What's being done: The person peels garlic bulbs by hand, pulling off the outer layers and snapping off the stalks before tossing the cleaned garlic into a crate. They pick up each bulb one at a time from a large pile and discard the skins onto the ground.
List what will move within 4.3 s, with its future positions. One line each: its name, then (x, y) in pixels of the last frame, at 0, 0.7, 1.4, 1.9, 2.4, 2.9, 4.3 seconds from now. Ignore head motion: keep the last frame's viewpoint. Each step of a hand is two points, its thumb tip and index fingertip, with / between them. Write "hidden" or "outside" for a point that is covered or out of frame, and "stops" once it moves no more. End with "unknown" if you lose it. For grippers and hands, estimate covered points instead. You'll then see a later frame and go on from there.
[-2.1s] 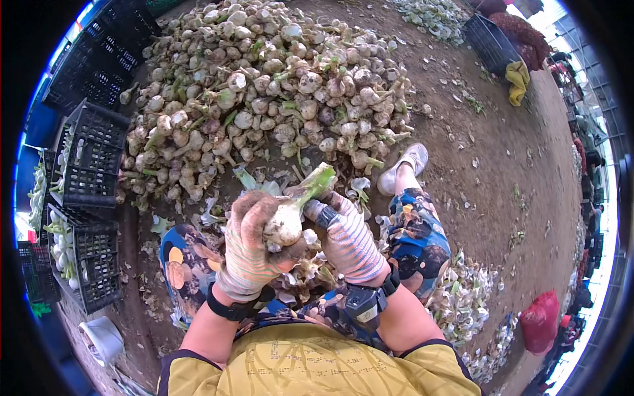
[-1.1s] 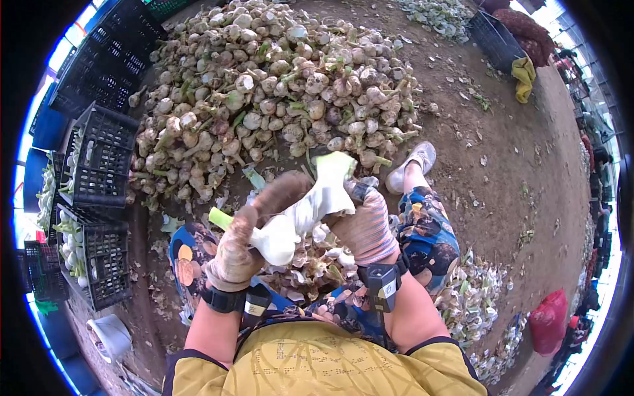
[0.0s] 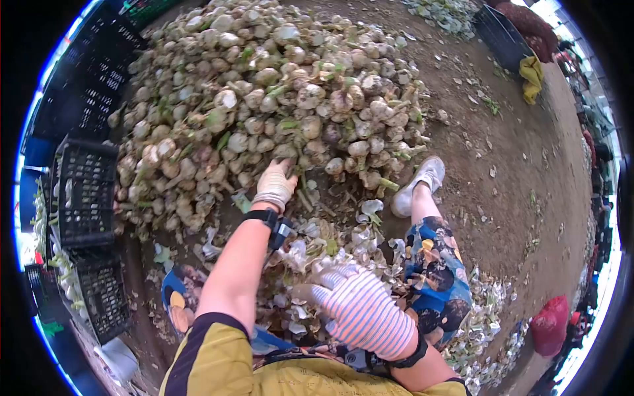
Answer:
garlic bulb with green stalk: (286, 165) (294, 286) (281, 359) (281, 342) (281, 322) (295, 333) (279, 330)
left hand: (291, 176)/(289, 164) (303, 316)/(311, 267) (281, 371)/(285, 315) (315, 365)/(285, 286) (302, 330)/(274, 286) (282, 348)/(284, 286) (278, 334)/(263, 309)
right hand: (327, 311)/(301, 285) (293, 308)/(307, 283) (315, 360)/(298, 347) (314, 326)/(305, 307) (314, 311)/(300, 283) (318, 293)/(304, 280) (306, 318)/(304, 282)

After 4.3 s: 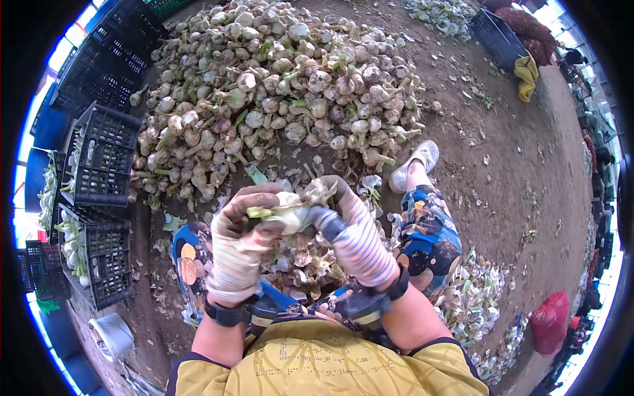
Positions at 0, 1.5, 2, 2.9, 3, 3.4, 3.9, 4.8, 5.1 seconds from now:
left hand: (285, 224)/(275, 204) (145, 106)/(152, 105) (279, 115)/(272, 93) (303, 245)/(296, 203) (304, 244)/(298, 205) (309, 249)/(301, 198) (307, 248)/(304, 198) (301, 249)/(303, 211) (309, 255)/(306, 209)
right hand: (310, 219)/(310, 186) (303, 230)/(274, 207) (321, 195)/(325, 176) (304, 226)/(289, 212) (304, 219)/(287, 212) (314, 217)/(293, 218) (323, 211)/(308, 228) (310, 232)/(301, 223) (317, 230)/(301, 224)

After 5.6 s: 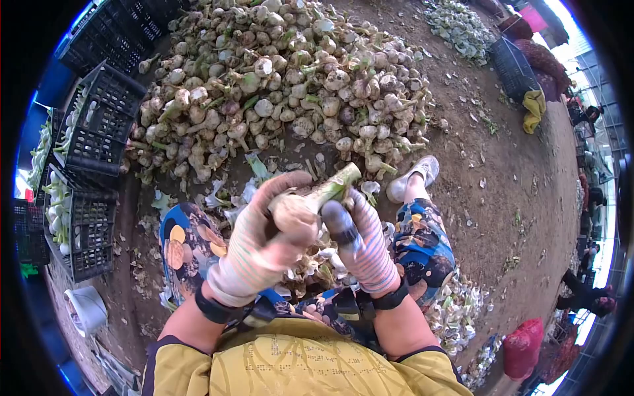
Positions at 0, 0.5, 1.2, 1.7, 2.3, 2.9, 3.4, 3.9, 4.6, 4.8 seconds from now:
garlic bulb with long stalk: (295, 213) (292, 208) (274, 238) (164, 188) hidden hidden hidden hidden hidden hidden
small garlic bulb: hidden hidden hidden hidden hidden hidden hidden (230, 127) (305, 177) (301, 202)
left hand: (310, 237)/(303, 181) (262, 173)/(295, 176) (224, 215)/(293, 188) (137, 178)/(163, 167) (147, 166)/(157, 149) (331, 273)/(345, 237) (276, 145)/(279, 136) (237, 132)/(225, 128) (305, 168)/(319, 148) (319, 199)/(323, 173)
right hand: (325, 216)/(322, 193) (337, 202)/(324, 190) (322, 194)/(320, 176) (303, 238)/(295, 212) (270, 237)/(271, 224) (297, 267)/(288, 238) (369, 188)/(352, 166) (352, 179)/(341, 166) (297, 203)/(323, 181) (293, 222)/(291, 202)

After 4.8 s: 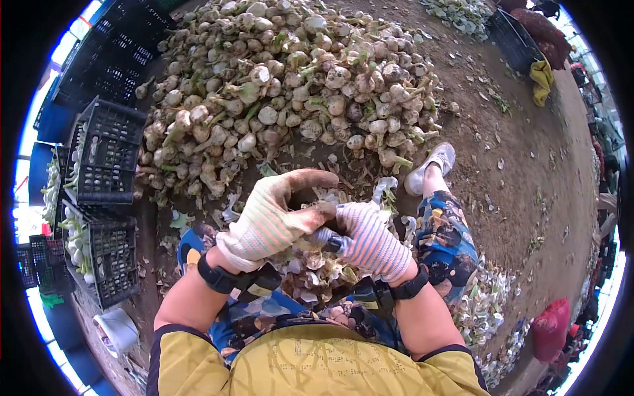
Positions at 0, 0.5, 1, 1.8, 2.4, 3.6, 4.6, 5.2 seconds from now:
small garlic bulb: (313, 220) (309, 258) (309, 252) (297, 245) (276, 257) (241, 212) hidden hidden
left hand: (330, 217)/(332, 187) (329, 275)/(315, 229) (324, 258)/(324, 240) (283, 246)/(308, 212) (272, 278)/(292, 226) (220, 204)/(244, 201) (207, 123)/(205, 116) (279, 168)/(271, 143)
right hand: (307, 241)/(303, 219) (333, 256)/(313, 247) (327, 245)/(316, 226) (332, 242)/(310, 224) (338, 217)/(317, 201) (268, 280)/(261, 268) (313, 279)/(305, 262) (293, 196)/(315, 165)

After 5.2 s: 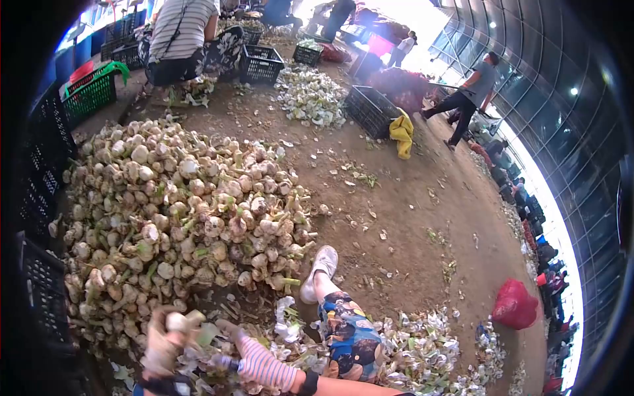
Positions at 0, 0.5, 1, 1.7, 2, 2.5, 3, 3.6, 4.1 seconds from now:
round garlic bulb with stalk: (178, 323) (237, 379) (237, 378) (211, 384) (211, 387) (210, 391) (198, 372) (184, 362) (183, 363)
left hand: (192, 333)/(178, 311) (244, 389)/(226, 366) (242, 392)/(232, 371) (188, 388)/(214, 353) (221, 382)/(214, 371) (171, 387)/(185, 370) (166, 370)/(172, 361) (164, 368)/(168, 361) (163, 377)/(158, 369)
right hand: (211, 356)/(217, 324) (239, 365)/(231, 365) (243, 358)/(225, 350) (244, 382)/(227, 372) (238, 373)/(222, 370) outside (215, 377)/(212, 369) (200, 374)/(192, 355) (201, 377)/(188, 357)

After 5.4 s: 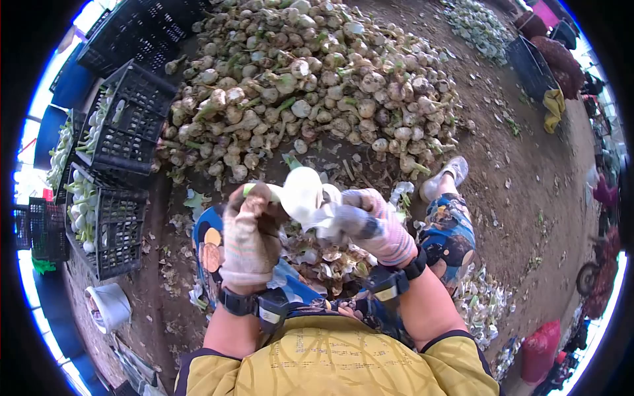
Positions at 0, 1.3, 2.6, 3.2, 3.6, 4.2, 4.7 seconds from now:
large garlic bulb with stalk: hidden (281, 85) (336, 227) (356, 253) (214, 169) hidden hidden
unpeeled garlic bulb: hidden hidden hidden hidden hidden (272, 130) (333, 186)
left hand: (253, 200)/(257, 192) (277, 84)/(275, 76) (359, 240)/(353, 188) (348, 233)/(349, 222) (182, 166)/(193, 159) (279, 146)/(283, 133) (355, 198)/(351, 173)
right hand: (334, 214)/(327, 228) (350, 208)/(354, 186) (377, 214)/(358, 200) (373, 193)/(365, 187) (371, 229)/(353, 224) (342, 242)/(331, 219) (329, 217)/(341, 188)

